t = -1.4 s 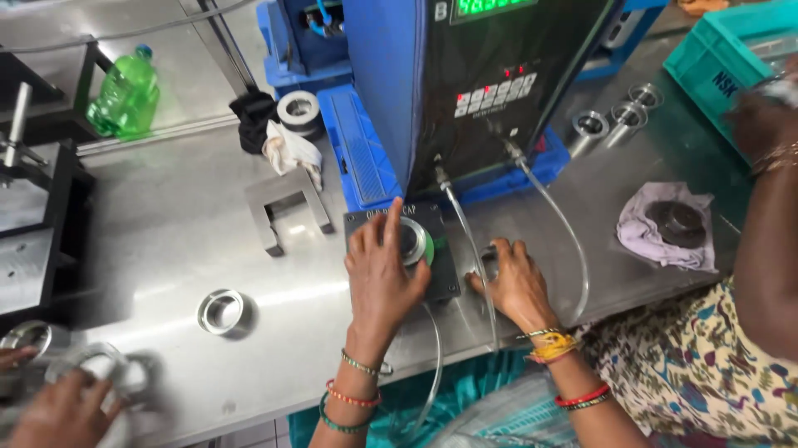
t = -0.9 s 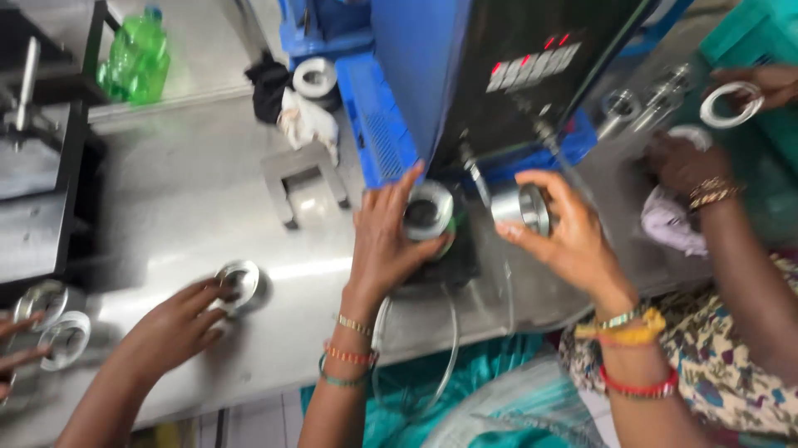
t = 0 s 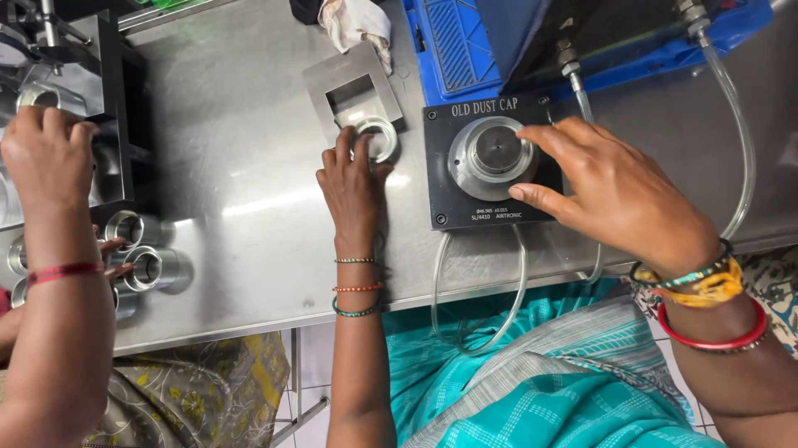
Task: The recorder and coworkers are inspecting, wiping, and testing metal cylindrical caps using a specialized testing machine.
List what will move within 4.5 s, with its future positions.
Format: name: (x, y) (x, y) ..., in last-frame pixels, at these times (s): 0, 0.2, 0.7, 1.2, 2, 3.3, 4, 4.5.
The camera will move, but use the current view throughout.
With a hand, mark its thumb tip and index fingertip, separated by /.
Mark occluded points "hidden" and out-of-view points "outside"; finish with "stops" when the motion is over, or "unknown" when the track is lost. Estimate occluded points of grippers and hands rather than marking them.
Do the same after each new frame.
shiny metal cylindrical cap: (374, 139) (361, 118) (357, 110) (360, 182) (276, 225) stops
shiny metal cylindrical cap: (496, 151) (500, 149) (500, 149) (500, 149) (500, 158) (360, 162) (347, 130) (319, 203)
left hand: (393, 172)/(370, 134) (369, 149)/(366, 132) (409, 129)/(368, 123) (396, 197)/(365, 202) (509, 186)/(494, 102) (389, 184)/(362, 153) (389, 143)/(357, 140) (346, 203)/(309, 205)
right hand: (516, 194)/(526, 131) (541, 202)/(550, 166) (573, 221)/(579, 200) (588, 218)/(592, 202) (594, 229)/(596, 213) (576, 209)/(578, 194) (570, 209)/(577, 189) (596, 215)/(596, 199)

